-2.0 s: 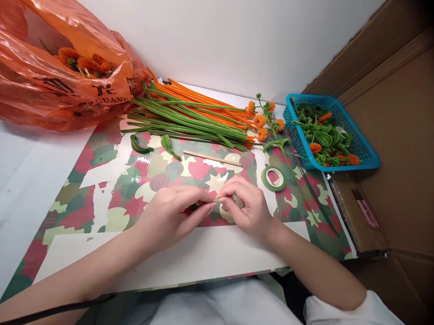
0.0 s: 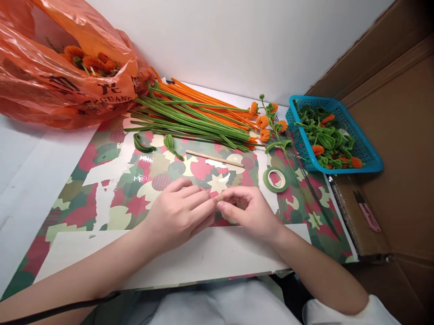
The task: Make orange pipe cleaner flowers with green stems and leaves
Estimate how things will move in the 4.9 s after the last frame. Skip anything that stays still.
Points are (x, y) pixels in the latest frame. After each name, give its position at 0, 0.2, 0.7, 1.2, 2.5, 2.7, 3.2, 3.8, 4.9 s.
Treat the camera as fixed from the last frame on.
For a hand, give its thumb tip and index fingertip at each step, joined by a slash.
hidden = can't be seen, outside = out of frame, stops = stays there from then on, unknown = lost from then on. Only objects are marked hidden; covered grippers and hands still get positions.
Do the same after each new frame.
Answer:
orange pipe cleaner flower with short green stem: hidden hidden (193, 232) hidden (198, 228) (198, 230) (202, 231) (202, 215) (197, 235)
left hand: (213, 205)/(209, 211) (214, 205)/(210, 213) (220, 210)/(211, 223) (214, 201)/(215, 203) (224, 210)/(219, 225) (226, 212)/(218, 233) (225, 213)/(218, 226) (224, 215)/(225, 220) (224, 208)/(218, 224)
right hand: (218, 202)/(214, 206) (218, 202)/(214, 204) (225, 206)/(221, 213) (223, 197)/(222, 203) (223, 202)/(227, 213) (224, 204)/(227, 217) (227, 201)/(232, 216) (223, 202)/(236, 219) (235, 199)/(227, 215)

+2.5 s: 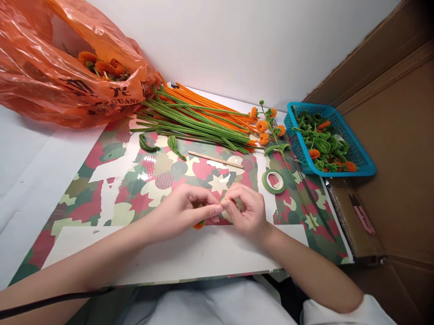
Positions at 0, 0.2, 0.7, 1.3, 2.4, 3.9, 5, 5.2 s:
orange pipe cleaner flower with short green stem: (200, 224) (200, 226) (203, 227) (203, 212) (199, 231) (200, 204) (197, 229) (195, 228)
left hand: (225, 208)/(219, 223) (226, 209)/(218, 230) (225, 211)/(218, 223) (225, 213)/(225, 218) (225, 206)/(218, 222) (216, 203)/(212, 211) (222, 216)/(215, 230) (221, 215)/(212, 228)
right hand: (224, 200)/(227, 211) (225, 202)/(227, 214) (228, 200)/(232, 214) (224, 200)/(236, 217) (236, 197)/(227, 213) (225, 198)/(229, 212) (227, 207)/(225, 216) (226, 208)/(224, 216)

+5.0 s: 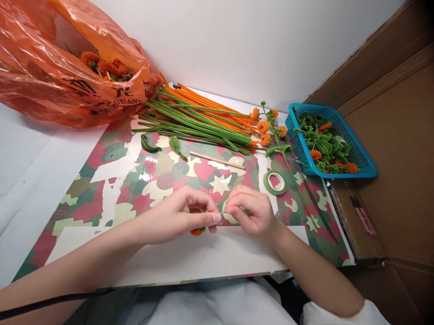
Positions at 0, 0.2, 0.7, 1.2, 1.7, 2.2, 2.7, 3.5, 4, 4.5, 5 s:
orange pipe cleaner flower with short green stem: (199, 230) (197, 229) (196, 208) (199, 206) (211, 188) (211, 177) (218, 190) (218, 207) (218, 210) (221, 208) (218, 216)
left hand: (224, 217)/(217, 231) (223, 216)/(214, 230) (223, 210)/(214, 222) (218, 205)/(215, 214) (220, 207)/(219, 180) (217, 185)/(218, 172) (221, 200)/(224, 182) (225, 215)/(230, 197) (218, 210)/(231, 205) (224, 233)/(236, 195) (224, 242)/(240, 209)
right hand: (229, 208)/(227, 217) (228, 209)/(227, 217) (244, 203)/(222, 187) (225, 205)/(225, 200) (239, 187)/(240, 196) (225, 197)/(229, 186) (230, 192)/(227, 197) (223, 209)/(219, 208) (220, 210)/(220, 207) (224, 208)/(214, 209) (220, 221)/(213, 223)

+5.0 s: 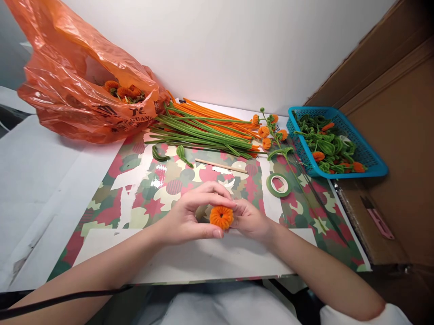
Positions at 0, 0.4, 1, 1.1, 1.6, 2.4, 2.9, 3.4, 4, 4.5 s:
orange pipe cleaner flower with short green stem: (221, 217) (220, 215) (221, 215) (222, 215) (223, 207) (218, 213) (219, 211) (222, 196) (220, 196) (212, 182)
left hand: (226, 239)/(240, 209) (229, 233)/(234, 214) (227, 247)/(236, 199) (224, 252)/(235, 193) (231, 232)/(226, 192) (231, 219)/(228, 209) (231, 221)/(230, 202) (217, 200)/(217, 196) (218, 200)/(217, 199) (209, 178)/(214, 186)
right hand: (223, 222)/(217, 224) (224, 222)/(219, 225) (225, 219)/(216, 219) (225, 218)/(214, 215) (227, 209)/(226, 207) (224, 214)/(222, 214) (225, 212)/(224, 210) (229, 204)/(234, 206) (226, 205)/(232, 208) (240, 194)/(228, 202)

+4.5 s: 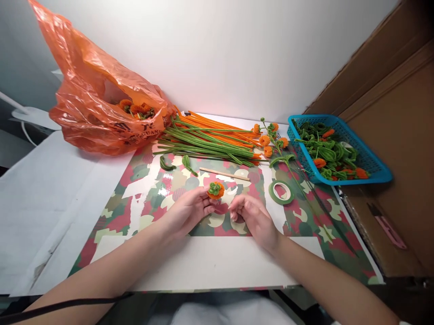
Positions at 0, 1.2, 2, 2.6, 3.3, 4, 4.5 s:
orange pipe cleaner flower with short green stem: (216, 190) (231, 205) (227, 213) (229, 204) (232, 207) (229, 216) (229, 214)
left hand: (213, 186)/(218, 194) (230, 204)/(225, 207) (232, 202)/(225, 212) (229, 203)/(230, 200) (228, 209)/(234, 198) (224, 218)/(229, 219) (226, 217)/(228, 218)
right hand: (243, 202)/(231, 209) (236, 206)/(241, 217) (233, 211)/(241, 221) (239, 204)/(242, 214) (236, 207)/(243, 218) (234, 214)/(241, 226) (236, 212)/(240, 223)

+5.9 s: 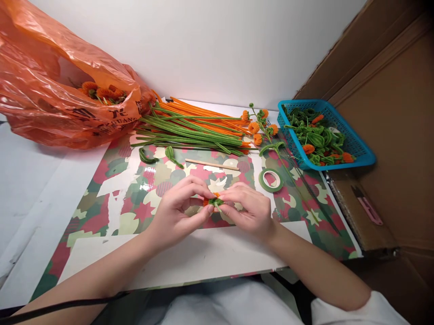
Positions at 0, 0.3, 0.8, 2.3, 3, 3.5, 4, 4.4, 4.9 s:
left hand: (212, 204)/(217, 200) (209, 199)/(209, 200) (213, 206)/(215, 198) (212, 200)/(219, 195) (216, 200)/(216, 189) (217, 200)/(217, 192) (215, 197)/(212, 192) (212, 200)/(212, 203) (210, 199)/(210, 204)
right hand: (221, 208)/(216, 203) (219, 205)/(219, 199) (224, 201)/(221, 201) (219, 205)/(224, 208) (219, 202)/(220, 197) (223, 201)/(216, 199) (221, 199)/(221, 201) (221, 200)/(221, 204) (216, 198)/(214, 200)

